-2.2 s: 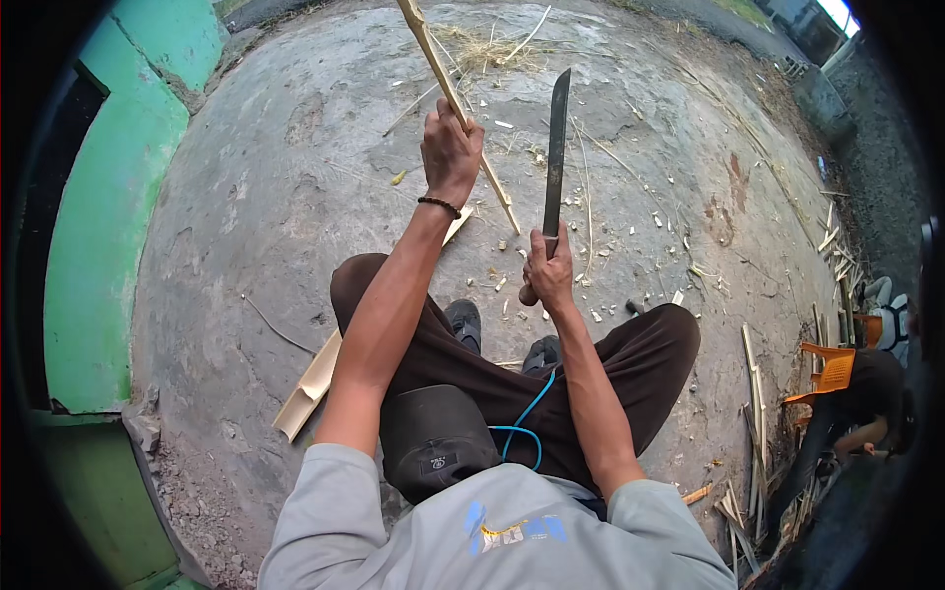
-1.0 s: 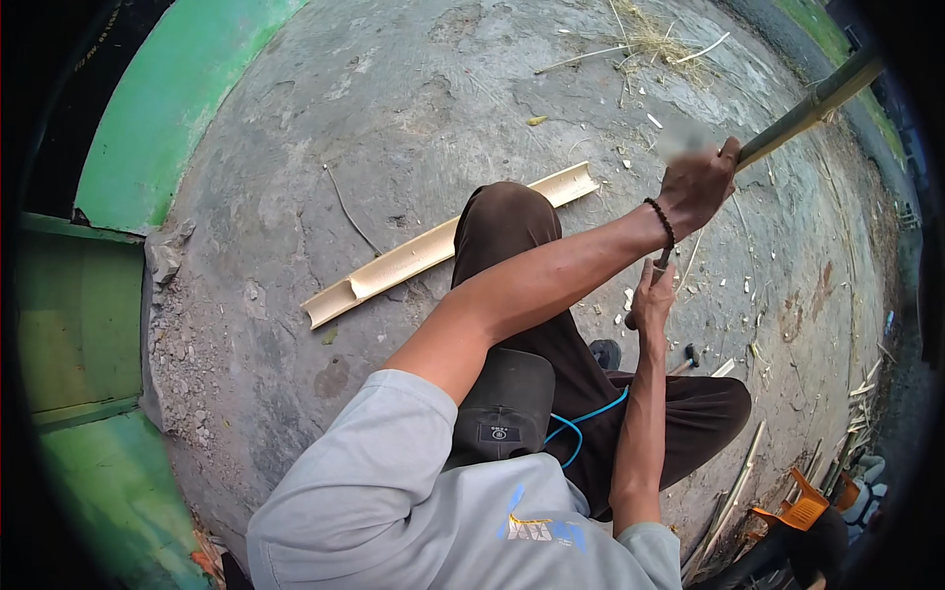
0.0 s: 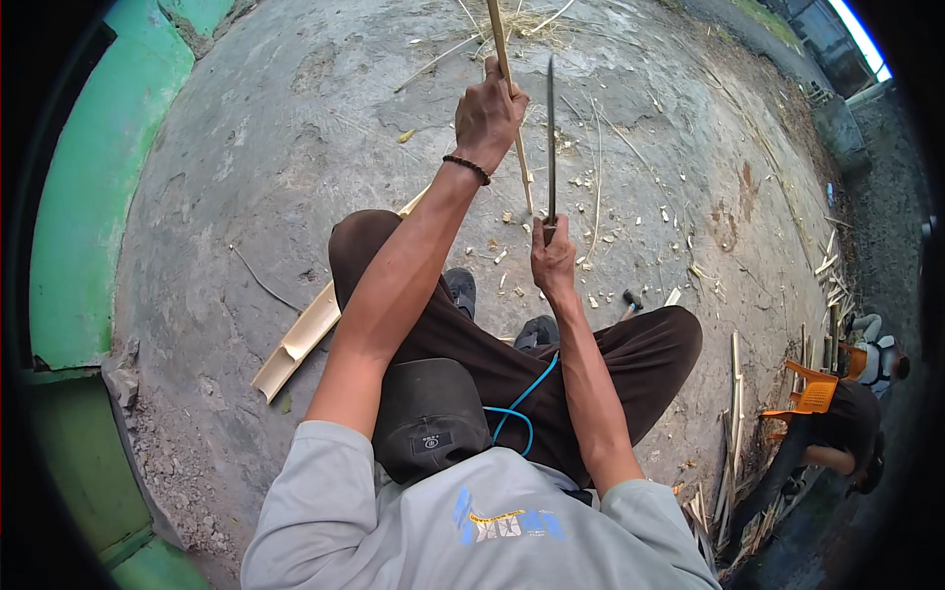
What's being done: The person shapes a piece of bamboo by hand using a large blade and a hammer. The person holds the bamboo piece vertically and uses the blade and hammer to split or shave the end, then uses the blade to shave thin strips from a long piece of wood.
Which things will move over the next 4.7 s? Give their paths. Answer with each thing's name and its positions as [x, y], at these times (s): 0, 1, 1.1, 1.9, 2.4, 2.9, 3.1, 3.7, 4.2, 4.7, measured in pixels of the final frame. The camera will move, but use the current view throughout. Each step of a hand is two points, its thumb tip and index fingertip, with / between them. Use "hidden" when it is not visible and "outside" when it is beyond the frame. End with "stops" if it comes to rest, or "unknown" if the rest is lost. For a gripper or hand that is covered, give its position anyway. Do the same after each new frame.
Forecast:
machete with wooden handle: [552, 162] [549, 193] [543, 241] [519, 244] stops
narrow bamboo strip: [509, 91] [512, 88] [511, 88] [452, 53] [506, 81] [548, 67] [597, 99] [643, 279] [644, 273] [611, 361]
wide half-split bamboo piece: [323, 313] [323, 313] [323, 313] [323, 313] [323, 313] [323, 313] [323, 313] [383, 237] [370, 239] [362, 242]
left hand: [520, 85]/[502, 69] [529, 88]/[508, 72] [528, 92]/[510, 69] [473, 46]/[457, 51] [504, 64]/[502, 62] [559, 89]/[529, 84] [535, 81]/[526, 91] [264, 386]/[249, 391] [264, 368]/[268, 383] [268, 368]/[270, 383]
right hand: [528, 223]/[540, 223] [541, 234]/[552, 236] [535, 254]/[548, 253] [537, 223]/[553, 208] [585, 166]/[579, 159] [622, 165]/[617, 168] [693, 190]/[692, 193] [620, 441]/[618, 440] [587, 433]/[587, 435] [581, 430]/[582, 430]

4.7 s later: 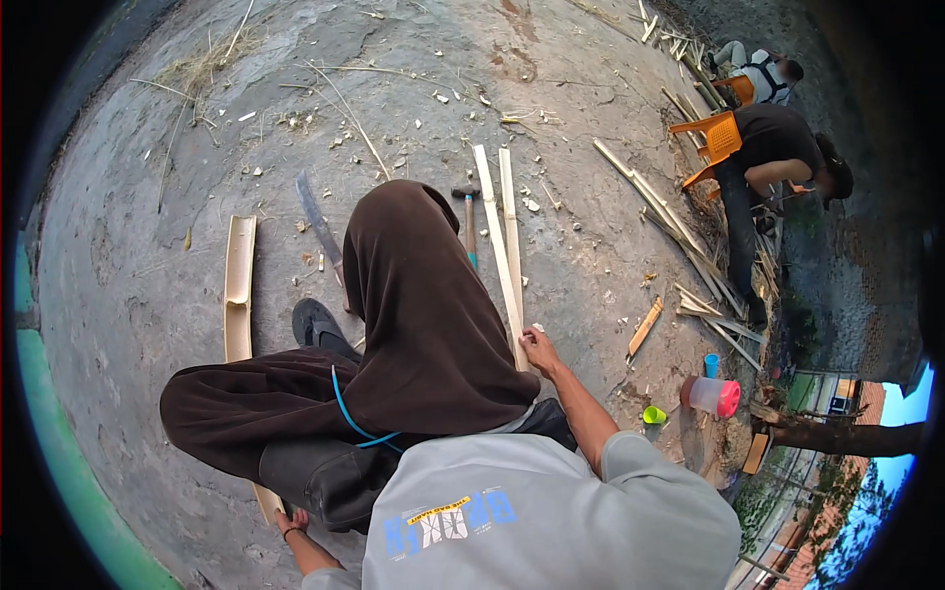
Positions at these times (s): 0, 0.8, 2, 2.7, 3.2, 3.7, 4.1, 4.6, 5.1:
machete with wooden handle: [323, 233] [323, 233] [323, 233] [331, 240] [312, 228] [350, 203] [353, 209] hidden hidden
narrow bamboo strip: [499, 254] [499, 178] [493, 165] [493, 165] [493, 165] [493, 165] [493, 165] hidden hidden
wide half-split bamboo piece: [238, 342] [239, 342] [85, 193] [132, 93] [127, 42] [90, 94] [81, 118] [94, 101] [99, 123]
left hand: [270, 499]/[284, 506] [266, 496]/[273, 489] unknown
right hand: [519, 335]/[522, 332] [506, 337]/[509, 334] [494, 136]/[485, 135] [345, 295]/[346, 275] [316, 273]/[314, 246] [363, 211]/[380, 211] [362, 228]/[383, 220] unknown

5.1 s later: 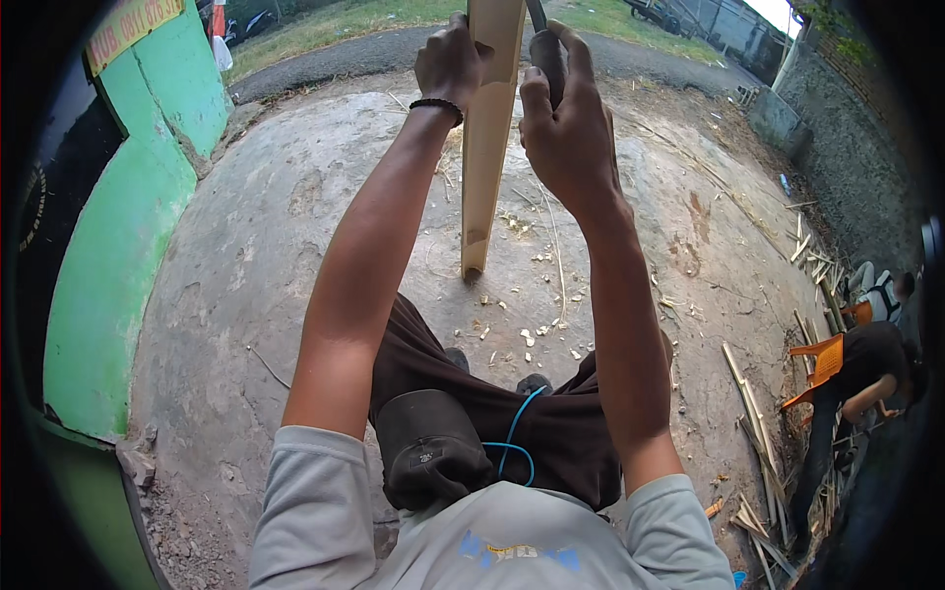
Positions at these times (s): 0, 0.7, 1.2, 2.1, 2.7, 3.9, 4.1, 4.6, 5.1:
machete with wooden handle: [537, 21] [507, 20] [503, 19] [495, 22] [506, 15] [513, 5] [509, 5] outside outside
wide half-split bamboo piece: [486, 133] [481, 140] [479, 138] [472, 138] [476, 172] [515, 117] [510, 120] [498, 114] [497, 118]
left hand: [488, 42]/[465, 30] [484, 30]/[461, 29] [494, 41]/[460, 30] [483, 41]/[454, 43] [486, 70]/[476, 75] [443, 77]/[433, 87] [436, 74]/[422, 84] [440, 49]/[419, 63] [447, 47]/[429, 61]
right hand: [533, 70]/[553, 25] [508, 70]/[533, 26] [506, 81]/[530, 35] [495, 83]/[522, 41] [476, 84]/[519, 46] outside outside outside outside

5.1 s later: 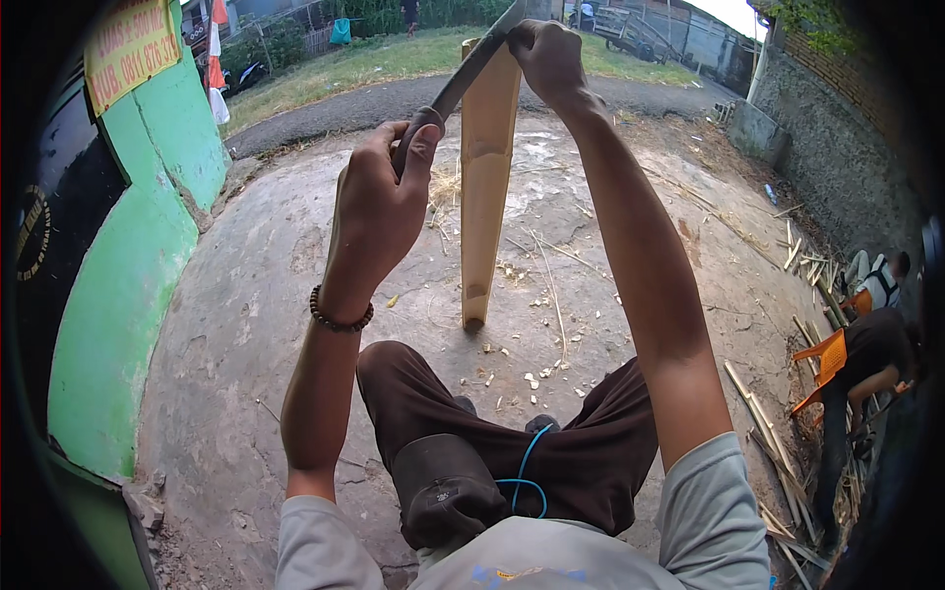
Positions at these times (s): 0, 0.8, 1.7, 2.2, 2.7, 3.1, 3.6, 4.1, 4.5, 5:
machete with wooden handle: [461, 81] [464, 79] [442, 71] [435, 56] [428, 42] [423, 31] [414, 34] [401, 39] [385, 45] [396, 43]
wide half-split bamboo piece: [486, 177] [489, 182] [463, 188] [473, 175] [483, 162] [490, 153] [482, 162] [467, 165] stops
hammer with teal grip: hidden hidden hidden [607, 411] [604, 412] [617, 391] [677, 46] outside outside [606, 17]
left hand: [438, 124]/[422, 133] [450, 118]/[435, 141] [439, 98]/[419, 115] unknown
right hand: [509, 32]/[511, 27] [524, 48]/[523, 35] [544, 71]/[547, 38] [624, 414]/[631, 412] [590, 432]/[612, 417] [609, 393]/[612, 392] [670, 67]/[669, 38] [588, 5]/outside outside outside

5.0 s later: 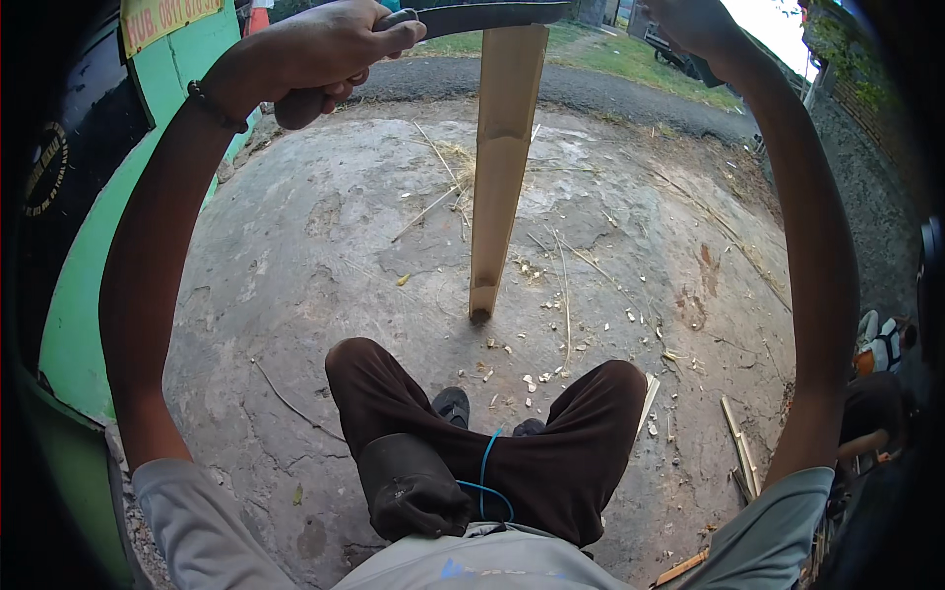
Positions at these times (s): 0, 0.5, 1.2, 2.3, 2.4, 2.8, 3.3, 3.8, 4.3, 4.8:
machete with wooden handle: [447, 19] [445, 25] [321, 64] [517, 110] [530, 139] [480, 164] [479, 138] [476, 139] [473, 157] [483, 159]
wide half-split bamboo piece: [499, 167] [498, 170] [508, 159] [529, 92] [533, 116] [500, 135] [504, 109] [496, 109] [502, 119] [507, 120]
hammer with teal grip: [679, 32] [634, 8] [679, 85] [712, 512] [721, 537] [775, 291] [634, 67] [620, 42] [623, 48] [625, 79]
left hand: [426, 31]/[378, 50] [426, 38]/[383, 54] [426, 14]/[379, 38] [470, 128]/[442, 149] [458, 163]/[429, 186] [370, 193]/[348, 217] [365, 173]/[349, 201] [352, 180]/[337, 207] [355, 206]/[343, 224] [361, 197]/[347, 220]
right hand: outside [648, 24]/outside [661, 60]/[662, 62] [715, 518]/[726, 522] [729, 543]/[737, 547] [764, 289]/[768, 317] [626, 49]/[651, 89] [609, 19]/[631, 55] [610, 23]/[635, 70] [617, 56]/[637, 111]

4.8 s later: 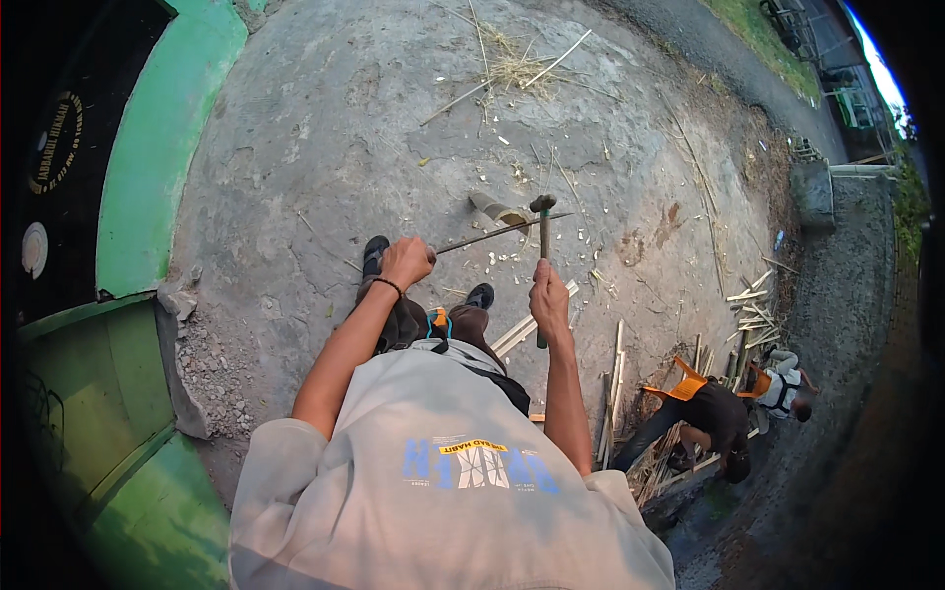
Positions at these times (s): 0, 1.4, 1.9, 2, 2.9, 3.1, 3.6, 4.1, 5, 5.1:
machete with wooden handle: [481, 237] [484, 214] [479, 222] [479, 219] [490, 180] [493, 170] [482, 166] [490, 170] stops
wide half-split bamboo piece: [502, 211] [505, 192] [499, 194] [501, 193] [513, 165] [514, 160] [511, 154] [514, 161] [513, 159] [517, 166]
hammer with teal grip: [543, 258] [529, 246] [525, 244] [537, 255] [582, 196] [535, 198] [560, 189] [551, 181] [561, 183] [550, 179]
left hand: [427, 251]/[419, 253] [431, 229]/[427, 229] [433, 235]/[425, 237] [431, 238]/[424, 241] [444, 202]/[440, 201] [450, 193]/[445, 193] [441, 186]/[432, 186] stops
right hand: [539, 260]/[537, 273] [532, 248]/[528, 269] [527, 248]/[524, 268] [538, 266]/[526, 283] [571, 216]/[549, 231] [536, 199]/[532, 221] [564, 183]/[561, 202] [557, 181]/[552, 205] [569, 181]/[557, 200] [556, 181]/[550, 205]

